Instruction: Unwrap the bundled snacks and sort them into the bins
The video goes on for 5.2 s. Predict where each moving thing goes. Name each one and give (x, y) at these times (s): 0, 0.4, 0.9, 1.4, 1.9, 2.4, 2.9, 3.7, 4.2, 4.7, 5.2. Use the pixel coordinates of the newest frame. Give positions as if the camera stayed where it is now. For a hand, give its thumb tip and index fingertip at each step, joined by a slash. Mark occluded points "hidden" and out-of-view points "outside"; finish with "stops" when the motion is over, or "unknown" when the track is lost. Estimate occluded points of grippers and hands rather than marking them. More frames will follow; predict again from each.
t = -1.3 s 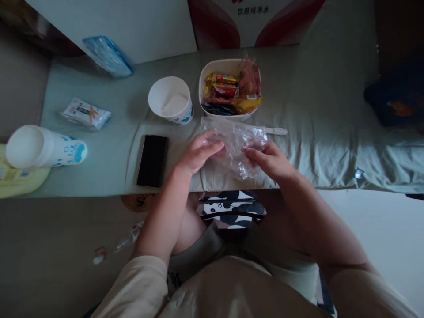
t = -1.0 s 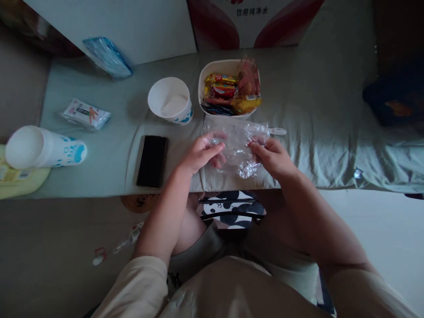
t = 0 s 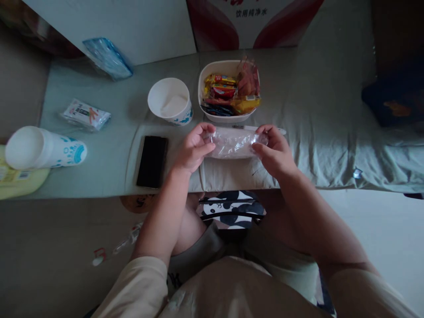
clear plastic wrap: (235, 143) (245, 128) (225, 144) (233, 147) (245, 138) (242, 138) (236, 158) (235, 146) (229, 169) (226, 169) (234, 157)
left hand: (218, 147)/(212, 132) (219, 139)/(212, 132) (222, 140)/(221, 137) (228, 147)/(228, 148) (245, 165)/(234, 131) (234, 145)/(232, 146) (228, 146)/(226, 148) (238, 151)/(233, 150) (238, 166)/(232, 165) (236, 162)/(229, 164) (232, 156)/(225, 151)
right hand: (250, 144)/(257, 135) (260, 136)/(266, 138) (239, 154)/(241, 139) (233, 155)/(237, 148) (246, 143)/(246, 141) (235, 151)/(239, 156) (245, 148)/(245, 150) (240, 144)/(247, 130) (234, 160)/(232, 156) (235, 156)/(237, 160) (242, 149)/(247, 137)

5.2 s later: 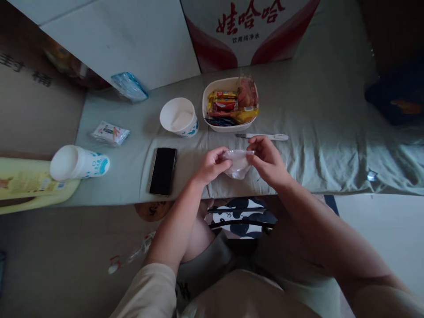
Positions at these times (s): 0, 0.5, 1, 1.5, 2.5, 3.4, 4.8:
clear plastic wrap: (237, 163) (231, 151) (224, 142) (230, 153) (233, 152) (195, 144) (184, 119)
left hand: (235, 162)/(229, 158) (231, 149)/(223, 149) (217, 134)/(211, 139) (226, 142)/(223, 140) (229, 141)/(226, 147) (199, 141)/(193, 144) (188, 127)/(187, 128)
right hand: (244, 155)/(248, 144) (233, 153)/(234, 152) (236, 153)/(235, 146) (244, 155)/(240, 154) (232, 159)/(237, 145) (229, 164)/(227, 165) (226, 163)/(226, 165)

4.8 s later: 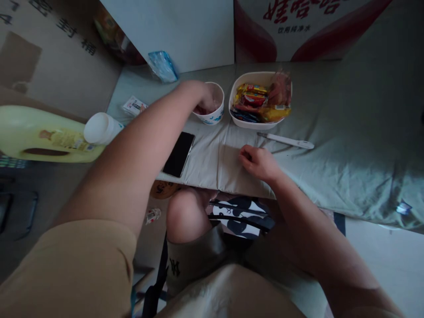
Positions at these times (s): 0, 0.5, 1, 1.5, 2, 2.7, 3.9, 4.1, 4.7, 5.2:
white printed snack packet: (134, 107) (134, 107) (137, 107) (143, 111) (261, 151) (254, 159) (254, 150) (258, 164) (259, 172) (255, 178)
clear plastic wrap: (134, 108) (134, 108) (135, 107) (147, 112) (259, 153) (255, 161) (255, 150) (259, 165) (260, 171) (259, 176)
left hand: (211, 115)/(209, 115) (164, 74)/(163, 72) (170, 114)/(158, 110) (137, 119)/(117, 103) (251, 155)/(241, 138) (243, 178)/(251, 148) (251, 163)/(251, 151) (256, 176)/(259, 159) (252, 182)/(259, 171) (252, 185)/(257, 179)
right hand: (240, 158)/(240, 160) (242, 160)/(242, 163) (242, 161)/(243, 163) (245, 162)/(245, 165) (272, 143)/(265, 145) (261, 149)/(263, 151) (267, 150)/(259, 135) (265, 148)/(257, 140) (284, 159)/(264, 128) (275, 166)/(255, 144)

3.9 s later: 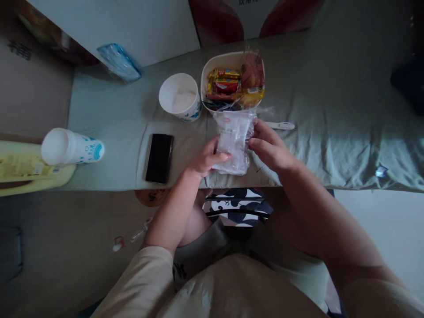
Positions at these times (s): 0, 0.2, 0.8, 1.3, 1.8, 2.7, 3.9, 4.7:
white printed snack packet: (233, 143) (240, 157) (241, 166) (239, 173) (241, 170) (234, 141) (231, 139) (211, 130)
clear plastic wrap: (235, 143) (242, 157) (243, 164) (243, 169) (244, 167) (235, 139) (234, 138) (211, 129)
white utility knife: (272, 125) (272, 125) (272, 125) (272, 125) (272, 125) (272, 125) (265, 123) (231, 136)
left hand: (233, 158)/(233, 144) (240, 169)/(242, 151) (236, 178)/(244, 163) (237, 181)/(243, 172) (242, 179)/(244, 166) (243, 150)/(232, 135) (226, 134)/(223, 132) (206, 126)/(205, 124)
right hand: (246, 141)/(237, 125) (243, 139)/(237, 131) (262, 149)/(240, 117) (254, 158)/(234, 137) (247, 145)/(239, 148) (236, 149)/(226, 138) (260, 128)/(257, 119) (233, 140)/(230, 146)

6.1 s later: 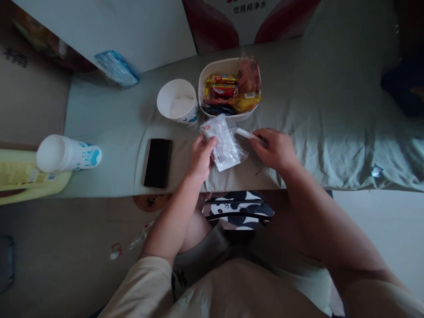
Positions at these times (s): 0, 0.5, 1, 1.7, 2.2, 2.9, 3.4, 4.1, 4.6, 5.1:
white printed snack packet: (221, 143) (220, 144) (218, 147) (222, 145) (224, 144) (229, 142) (253, 125) (211, 55) (225, 77) (230, 80)
clear plastic wrap: (224, 143) (224, 144) (216, 145) (215, 145) (216, 149) (208, 161) (215, 154) (213, 153) (209, 155) (210, 156)
left hand: (217, 136)/(214, 132) (224, 144)/(207, 128) (207, 138)/(202, 131) (202, 135)/(193, 127) (207, 149)/(201, 135) (204, 146)/(197, 150) (190, 127)/(192, 142) (190, 131)/(184, 140) stops
right hand: (252, 139)/(250, 140) (252, 138)/(250, 133) (236, 158)/(233, 156) (241, 157)/(236, 153) (237, 160)/(236, 158) (233, 155)/(237, 137) (247, 144)/(244, 137) (220, 64)/(222, 52) (233, 74)/(229, 67) unknown

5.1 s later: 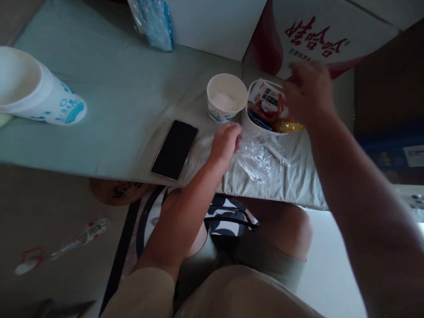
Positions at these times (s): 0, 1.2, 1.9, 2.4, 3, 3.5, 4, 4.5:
clear plastic wrap: (256, 158) (293, 145) (267, 158) (278, 151) (270, 151) (282, 162) (267, 206) (264, 189)
left hand: (238, 131)/(236, 137) (286, 152)/(268, 148) (245, 132)/(238, 127) (252, 127)/(242, 129) (234, 128)/(230, 127) (247, 128)/(229, 136) (240, 148)/(239, 153) (263, 161)/(252, 153)

